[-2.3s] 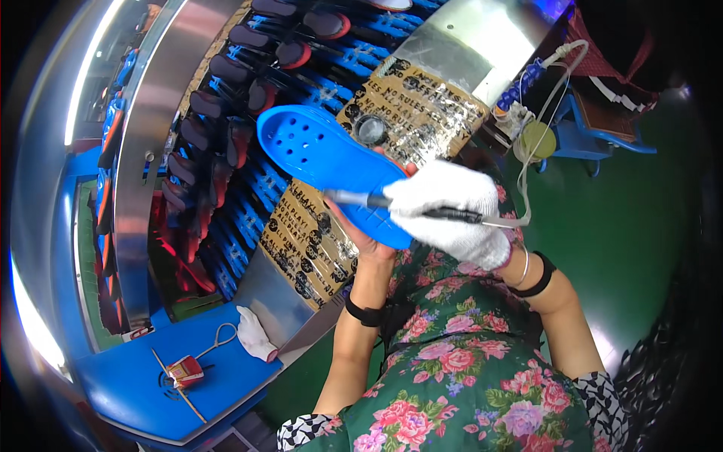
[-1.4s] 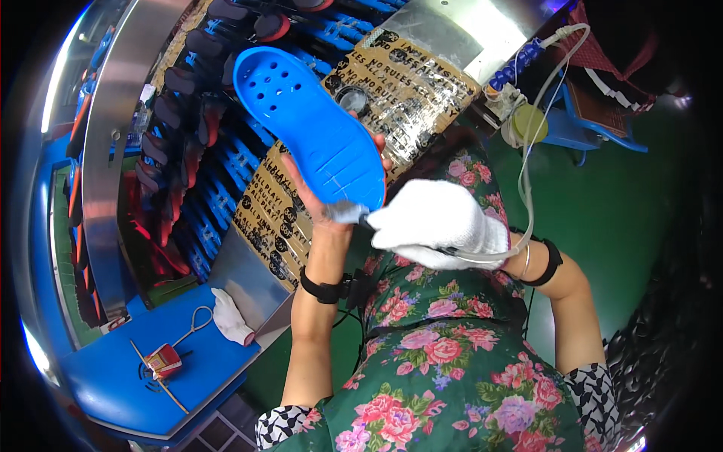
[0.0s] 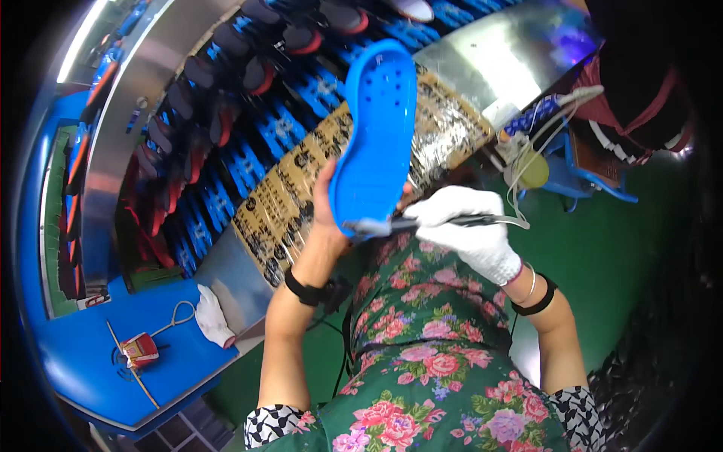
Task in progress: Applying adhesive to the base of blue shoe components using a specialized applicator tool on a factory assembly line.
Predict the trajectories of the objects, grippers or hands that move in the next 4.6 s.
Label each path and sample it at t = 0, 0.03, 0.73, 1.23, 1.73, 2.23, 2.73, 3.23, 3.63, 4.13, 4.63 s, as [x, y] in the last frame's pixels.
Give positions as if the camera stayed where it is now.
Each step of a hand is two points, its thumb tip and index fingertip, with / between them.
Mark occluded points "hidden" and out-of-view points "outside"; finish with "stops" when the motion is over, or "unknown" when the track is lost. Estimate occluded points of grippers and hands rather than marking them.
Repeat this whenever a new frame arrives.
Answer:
adhesive brush applicator with hose: [424, 223] [429, 208] [469, 151] [428, 162] [449, 141] [457, 133] [471, 129] [434, 137] [427, 125] [444, 108] [417, 147]
blue shoe sole: [375, 141] [375, 145] [158, 97] [125, 35] stops
blue shoe sole: hidden hidden hidden hidden hidden hidden outside outside hidden [290, 132] [384, 179]
left hand: [323, 154]/[385, 144] [324, 155]/[382, 146] [102, 218]/[186, 60] [116, 28]/[150, 2] outside outside outside outside unknown
right hand: [423, 231]/[424, 220] [428, 220]/[429, 208] [477, 160]/[477, 146] [430, 169]/[428, 156] [452, 145]/[451, 134] [458, 136]/[454, 128] [465, 129]/[460, 121] [430, 137]/[424, 127] [423, 127]/[422, 116] [442, 106]/[439, 96] [406, 161]/[403, 139]

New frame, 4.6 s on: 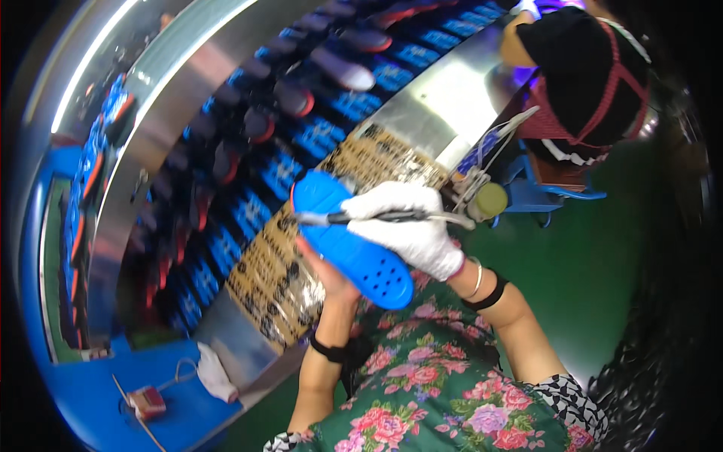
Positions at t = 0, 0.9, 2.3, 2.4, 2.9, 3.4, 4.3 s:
adhesive brush applicator with hose: [367, 217] [351, 251] [362, 279] [375, 267] [368, 280] [383, 287] [385, 247]
blue shoe sole: [350, 243] [343, 241] [314, 231] [313, 233] [313, 228] [311, 235] [313, 254]
left hand: [294, 240]/[332, 208] [301, 263]/[332, 221] [270, 244]/[340, 225] [267, 242]/[338, 227] [265, 240]/[328, 219] [258, 231]/[319, 205] [280, 260]/[294, 239]
right hand: [360, 229]/[356, 212] [354, 278]/[342, 270] [368, 292]/[364, 284] [374, 279]/[372, 267] [373, 288]/[374, 286] [381, 297]/[379, 289] [392, 249]/[391, 241]

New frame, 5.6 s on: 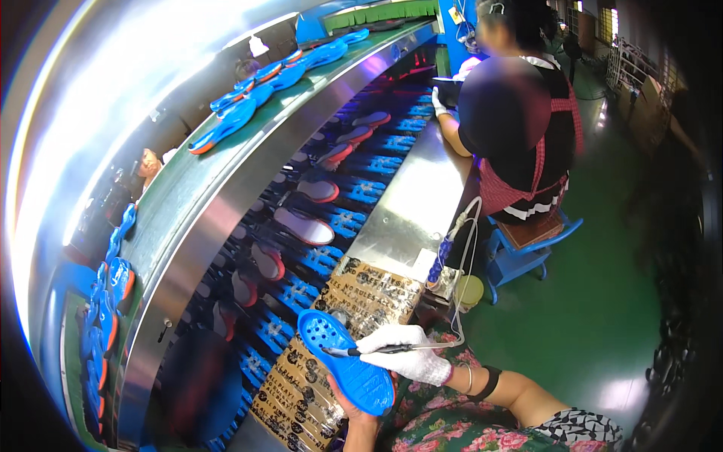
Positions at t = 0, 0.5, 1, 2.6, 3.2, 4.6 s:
adhesive brush applicator with hose: [371, 350] [368, 351] [367, 350] [353, 371] [364, 382] [371, 405]
blue shoe sole: [346, 364] [347, 363] [350, 362] [330, 349] [319, 342] [326, 328]
left hand: [326, 376]/[351, 349] [326, 376]/[349, 350] [328, 373]/[354, 347] [322, 370]/[348, 335] [308, 359]/[347, 321] [287, 346]/[342, 321]
right hand: [368, 359]/[365, 348] [367, 361]/[362, 349] [369, 360]/[366, 350] [366, 374]/[356, 366] [372, 395]/[364, 387] [387, 414]/[376, 412]

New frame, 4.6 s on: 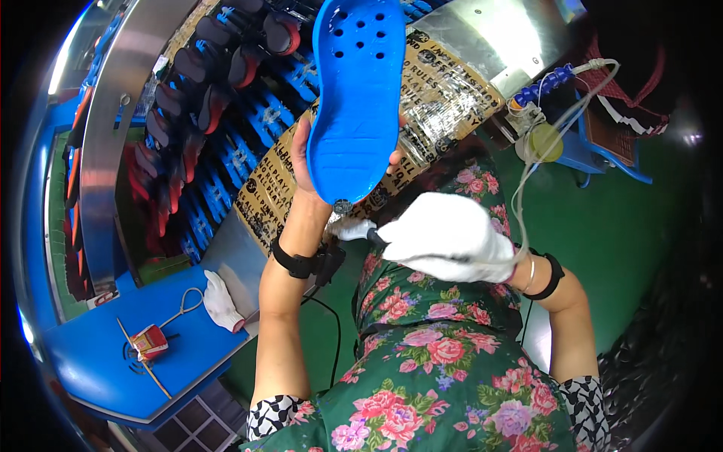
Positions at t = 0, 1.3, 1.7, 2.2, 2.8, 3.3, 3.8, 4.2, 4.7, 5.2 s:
adhesive brush applicator with hose: [390, 237] [452, 121] [439, 122] [425, 131] [429, 110] [432, 111] [431, 106] [394, 115] [390, 145] [377, 127]
blue shoe sole: [355, 99] [264, 134] [60, 111] [80, 64] stops
blue shoe sole: hidden hidden hidden hidden hidden hidden [138, 72] [362, 174] [364, 155] [365, 156]
left hand: [289, 114]/[383, 95] [216, 188]/[287, 128] [37, 199]/[71, 68] [72, 76]/[48, 114] unknown
right hand: [406, 258]/[394, 252] [463, 130]/[453, 118] [451, 127]/[447, 112] [432, 133]/[430, 118] [431, 112]/[428, 102] [433, 112]/[431, 103] [433, 107]/[427, 97] [405, 115]/[393, 97] [392, 160]/[389, 131] [381, 173]/[365, 143]

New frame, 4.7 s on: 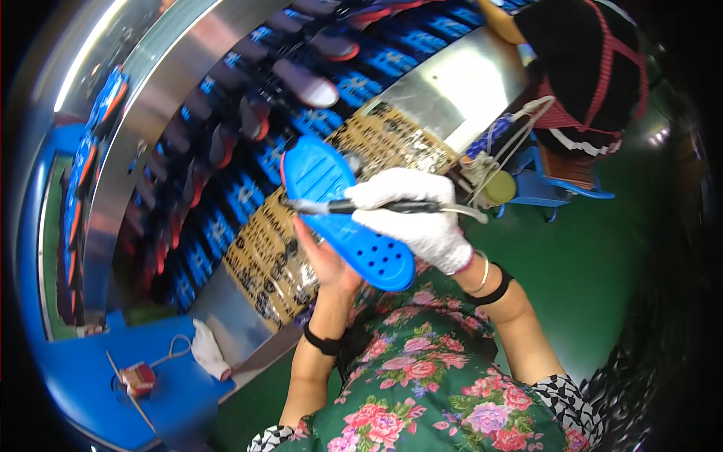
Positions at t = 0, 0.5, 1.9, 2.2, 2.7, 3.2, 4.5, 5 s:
adhesive brush applicator with hose: [361, 207] [352, 193] [374, 243] [356, 264] [370, 233] [366, 265] [367, 224] [350, 233]
blue shoe sole: [342, 217] [343, 218] [314, 208] [301, 205] [302, 198] [305, 191] [294, 234] [328, 255]
left hand: [291, 222]/[336, 188] [305, 229]/[336, 195] [274, 227]/[336, 209] [276, 229]/[329, 216] [264, 217]/[329, 194] [261, 196]/[323, 179] [286, 237]/[313, 218] [290, 273]/[332, 243]
right hand: [364, 217]/[361, 196] [356, 227]/[343, 205] [376, 263]/[368, 241] [362, 280]/[357, 265] [381, 250]/[379, 239] [375, 273]/[374, 269] [375, 223]/[368, 214] [355, 235]/[350, 222]

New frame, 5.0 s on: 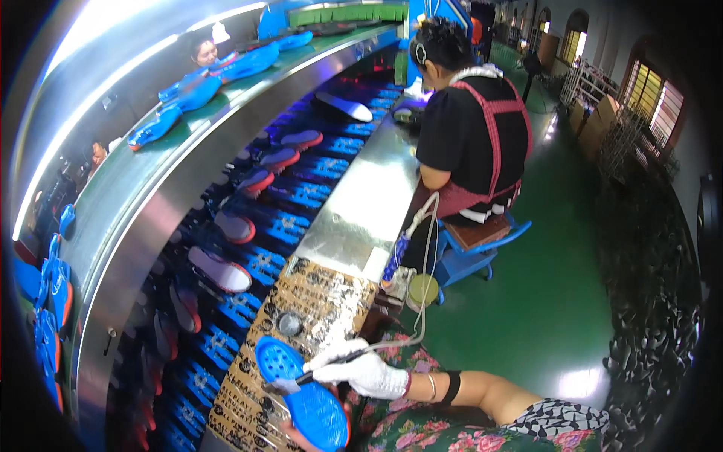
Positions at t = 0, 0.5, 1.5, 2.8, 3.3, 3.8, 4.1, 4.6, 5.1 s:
adhesive brush applicator with hose: [314, 374] [323, 358] [317, 337] [329, 355] [309, 354] [304, 350] [314, 360] [322, 382] [330, 377]
blue shoe sole: [303, 395] [307, 376] [316, 359] [311, 367] [312, 372] [310, 371] [299, 368] [276, 356] [267, 355]
left hand: [276, 419]/[302, 385] [280, 386]/[312, 354] [291, 374]/[320, 350] [286, 385]/[318, 353] [286, 394]/[315, 361] [292, 389]/[320, 356] [286, 384]/[305, 352] [264, 375]/[299, 333] [250, 372]/[283, 332]
right hand: [319, 374]/[311, 366] [328, 362]/[322, 352] [324, 342]/[318, 334] [337, 363]/[331, 350] [321, 362]/[314, 353] [319, 362]/[312, 356] [326, 369]/[320, 362] [332, 392]/[323, 389] [339, 385]/[333, 379]

